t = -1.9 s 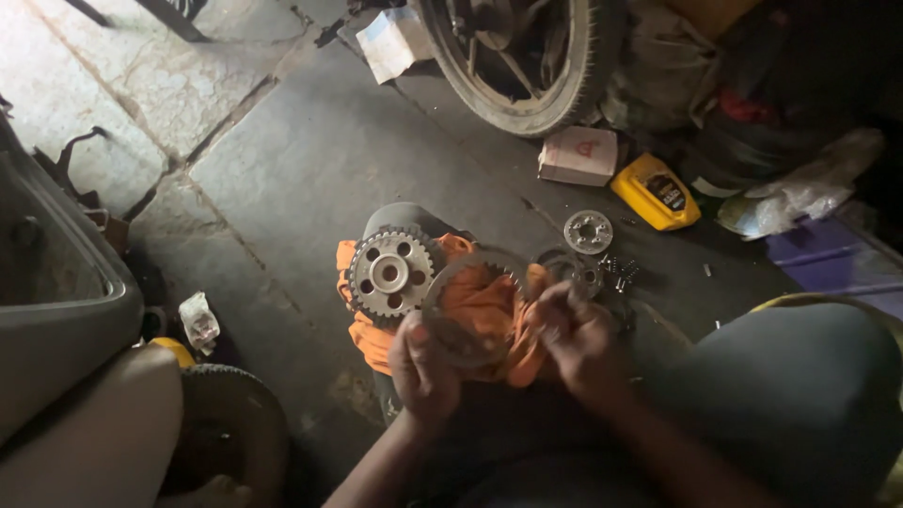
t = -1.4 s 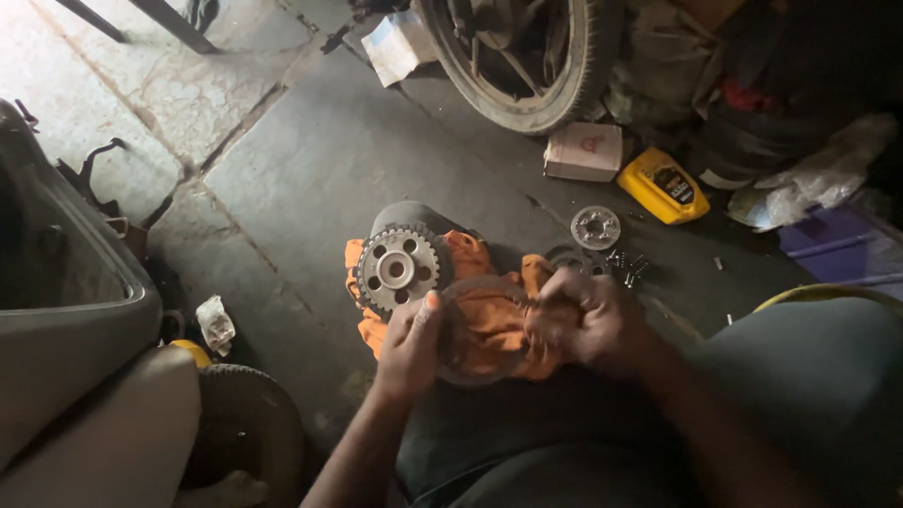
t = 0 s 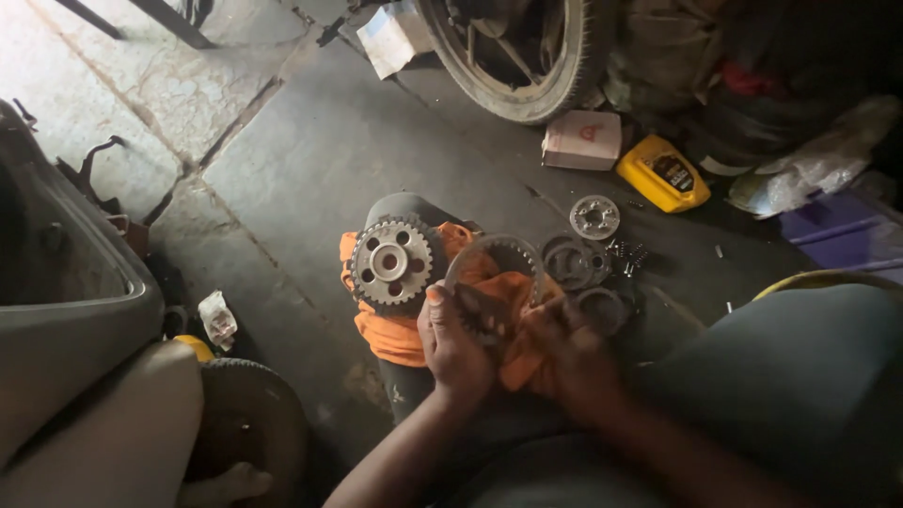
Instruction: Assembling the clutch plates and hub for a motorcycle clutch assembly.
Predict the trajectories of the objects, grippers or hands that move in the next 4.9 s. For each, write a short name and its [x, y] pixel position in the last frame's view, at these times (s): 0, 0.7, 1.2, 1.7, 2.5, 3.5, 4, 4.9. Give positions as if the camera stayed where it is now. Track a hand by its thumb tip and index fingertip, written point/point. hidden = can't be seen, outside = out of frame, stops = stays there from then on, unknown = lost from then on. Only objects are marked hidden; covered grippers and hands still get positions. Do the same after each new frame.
toothed steel clutch plate ring: [494, 285] [490, 306] [524, 247] [520, 259] [533, 270] [449, 366] [481, 384] [488, 418]
orange cloth rag: [451, 313] [476, 309] [478, 341] [478, 341] [478, 341] [478, 341] [450, 332] [458, 333]
slim metal file: hidden hidden hidden hidden hidden hidden [542, 341] [523, 338]
left hand: [427, 291]/[471, 312] [485, 317]/[494, 303] [479, 249]/[501, 261] [509, 264]/[502, 265] [503, 259]/[514, 272] [463, 433]/[461, 396] [486, 448]/[501, 438] [476, 373]/[480, 413]
right hand: [536, 317]/[530, 319] [505, 356]/[499, 335] [603, 257]/[603, 249] [589, 218]/[594, 214] [516, 322]/[517, 326] [565, 398]/[557, 383] [526, 371]/[510, 348] [513, 386]/[526, 385]

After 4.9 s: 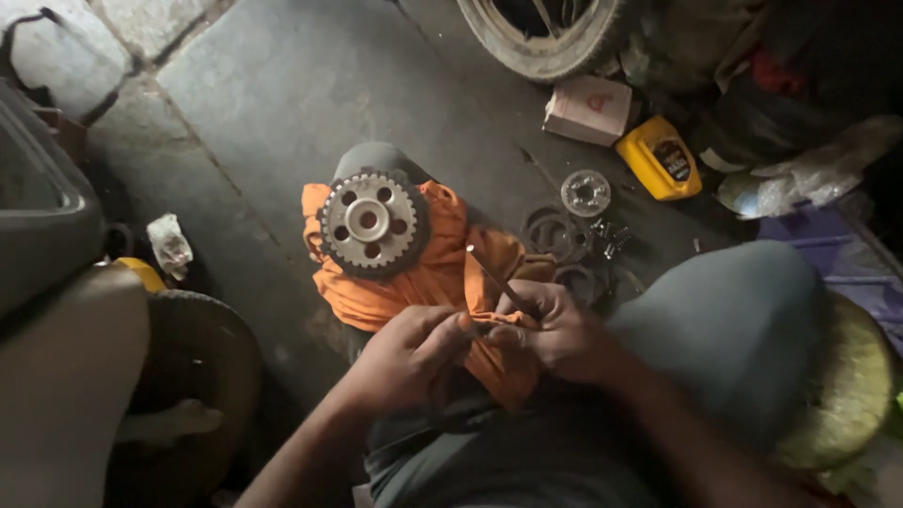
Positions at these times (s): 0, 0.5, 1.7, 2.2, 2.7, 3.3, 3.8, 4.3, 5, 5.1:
toothed steel clutch plate ring: [468, 364] [508, 322] [444, 351] [448, 374] [477, 322] [552, 285] [514, 329] [503, 317] [463, 325] [468, 333]
orange cloth rag: [440, 282] [459, 284] [466, 300] [438, 290] [412, 291] [419, 290] [419, 284] [427, 289] [419, 301] [423, 296]
slim metal file: [511, 292] [579, 282] [576, 293] [529, 307] [526, 280] [637, 267] [574, 319] [633, 354] [554, 299] [558, 290]
left hand: [464, 319]/[461, 358] [441, 298]/[466, 326] [358, 285]/[415, 303] [419, 333]/[427, 358] [431, 311]/[452, 289] [442, 349]/[436, 335] [466, 347]/[451, 337] [420, 317]/[432, 327] [403, 322]/[423, 306] [406, 324]/[426, 308]
right hand: [495, 337]/[508, 337] [536, 307]/[531, 305] [567, 289]/[530, 281] [489, 325]/[492, 317] [535, 283]/[506, 274] [610, 290]/[590, 284] [563, 322]/[555, 314] [620, 339]/[603, 320] [530, 308]/[523, 294] [529, 310]/[530, 303]

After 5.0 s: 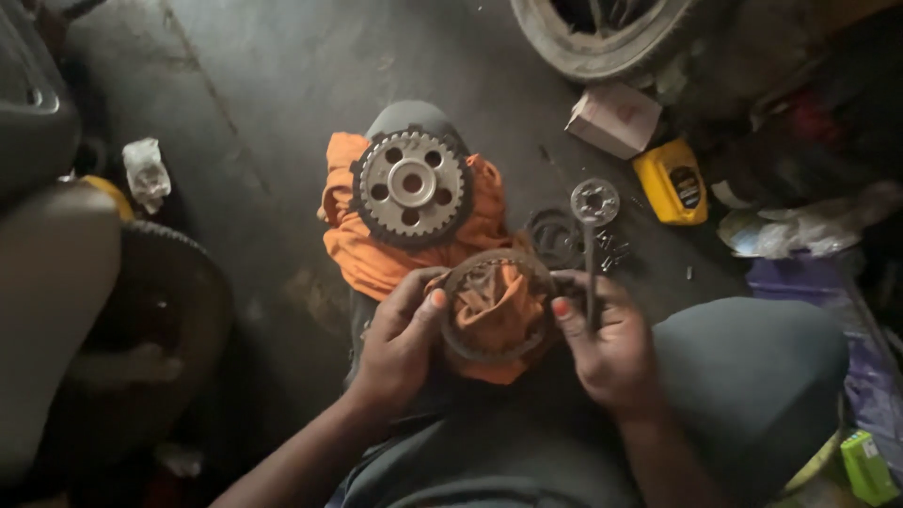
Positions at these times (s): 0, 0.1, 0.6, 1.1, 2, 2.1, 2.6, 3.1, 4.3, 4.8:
toothed steel clutch plate ring: [497, 306] [499, 316] [628, 246] [589, 196] [581, 192] [582, 172] [605, 179] [584, 165] [577, 174] [594, 160]
slim metal file: [591, 296] [594, 288] [734, 266] [671, 283] [613, 298] [635, 263] [645, 258] [637, 243] [592, 322] [668, 241]
left hand: [440, 292]/[459, 280] [443, 295]/[461, 283] [540, 218]/[578, 118] [518, 147]/[596, 109] [519, 137]/[588, 105] [521, 138]/[591, 110] [538, 146]/[599, 104] [525, 142]/[578, 88] [525, 140]/[576, 89] [536, 128]/[594, 76]
right hand: [566, 301]/[558, 286] [561, 304]/[561, 296] [699, 268]/[683, 271] [681, 284]/[649, 271] [607, 298]/[608, 256] [621, 286]/[624, 255] [648, 246]/[658, 202] [636, 244]/[642, 205] [598, 315]/[586, 308] [677, 220]/[674, 186]

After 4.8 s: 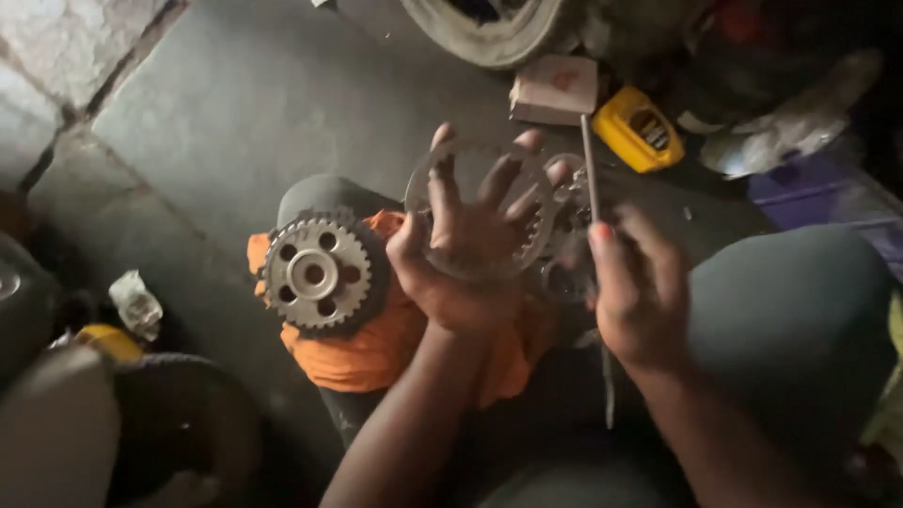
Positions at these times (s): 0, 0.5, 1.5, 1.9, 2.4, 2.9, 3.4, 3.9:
toothed steel clutch plate ring: [478, 207] [494, 209] [464, 185] [459, 187] [477, 196] [494, 215] [468, 210] [464, 197]
slim metal file: [598, 254] [595, 197] [559, 312] [568, 276] [594, 326] [606, 235] [559, 279] [569, 275]
left hand: [397, 206]/[453, 118] [430, 234]/[467, 119] [387, 214]/[430, 140] [387, 206]/[418, 118] [401, 220]/[443, 125] [413, 235]/[476, 122] [405, 231]/[436, 144] [400, 239]/[427, 144]
right hand: [598, 231]/[587, 193] [567, 199]/[568, 181] [552, 319]/[543, 282] [561, 298]/[553, 266] [590, 250]/[580, 278] [567, 225]/[560, 239] [549, 312]/[541, 276] [565, 308]/[556, 275]

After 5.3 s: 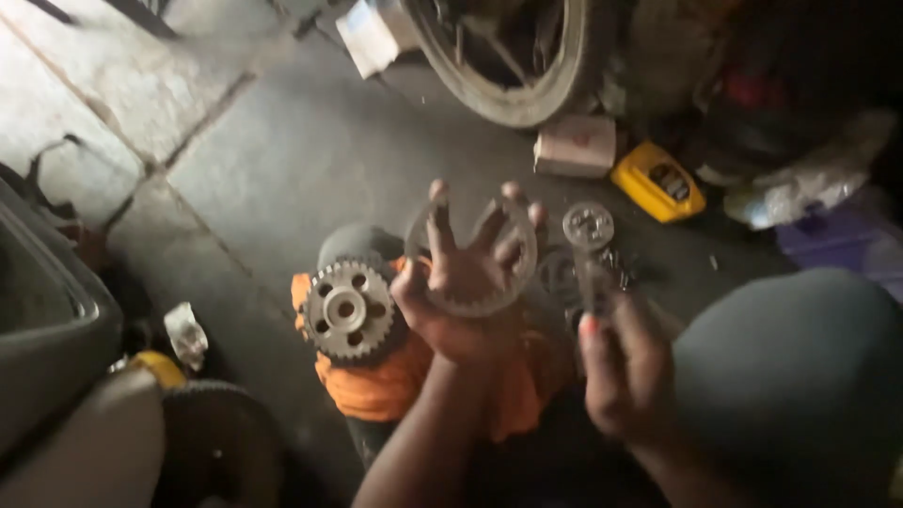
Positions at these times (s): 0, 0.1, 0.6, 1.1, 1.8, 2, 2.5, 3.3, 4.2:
toothed steel clutch plate ring: [471, 254] [475, 266] [489, 275] [460, 271] [470, 265] [473, 284] [468, 281] [459, 254] [460, 259]
slim metal file: [597, 327] [595, 344] [581, 279] [553, 333] [567, 350] [556, 378] [563, 370] [556, 368] [548, 404]
left hand: [405, 261]/[446, 184] [411, 284]/[442, 197] [440, 292]/[461, 198] [419, 287]/[419, 201] [422, 277]/[432, 195] [426, 273]/[436, 195] [420, 287]/[423, 205] [412, 286]/[418, 200] [422, 280]/[412, 192]
right hand: [581, 327]/[577, 278] [582, 308]/[575, 323] [554, 279]/[557, 302] [550, 354]/[535, 312] [544, 350]/[533, 315] [555, 353]/[541, 321] [549, 376]/[533, 333] [548, 370]/[535, 327] [537, 389]/[534, 353]

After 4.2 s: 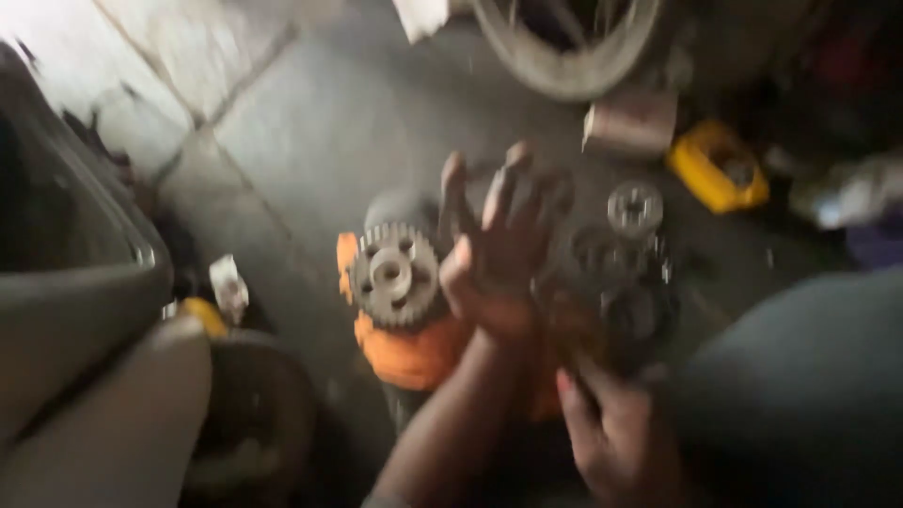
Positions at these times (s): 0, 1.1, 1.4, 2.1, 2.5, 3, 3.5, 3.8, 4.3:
toothed steel clutch plate ring: [505, 229] [511, 238] [537, 239] [533, 246] [504, 241] [513, 243] [521, 256] [490, 246] [485, 234]
slim metal file: [581, 384] [631, 363] [618, 308] [624, 244] [610, 341] [606, 350] [613, 354] [640, 343] [583, 327]
left hand: [465, 248]/[458, 155] [456, 255]/[462, 168] [511, 295]/[487, 167] [473, 255]/[526, 164] [424, 232]/[496, 166] [437, 244]/[498, 175] [444, 247]/[504, 166] [403, 252]/[478, 170] [419, 266]/[465, 172]
right hand: [571, 368]/[570, 331] [636, 312]/[636, 287] [601, 256]/[582, 256] [590, 220]/[591, 248] [601, 347]/[595, 296] [593, 336]/[585, 294] [597, 325]/[595, 289] [648, 346]/[648, 294] [565, 331]/[558, 291]

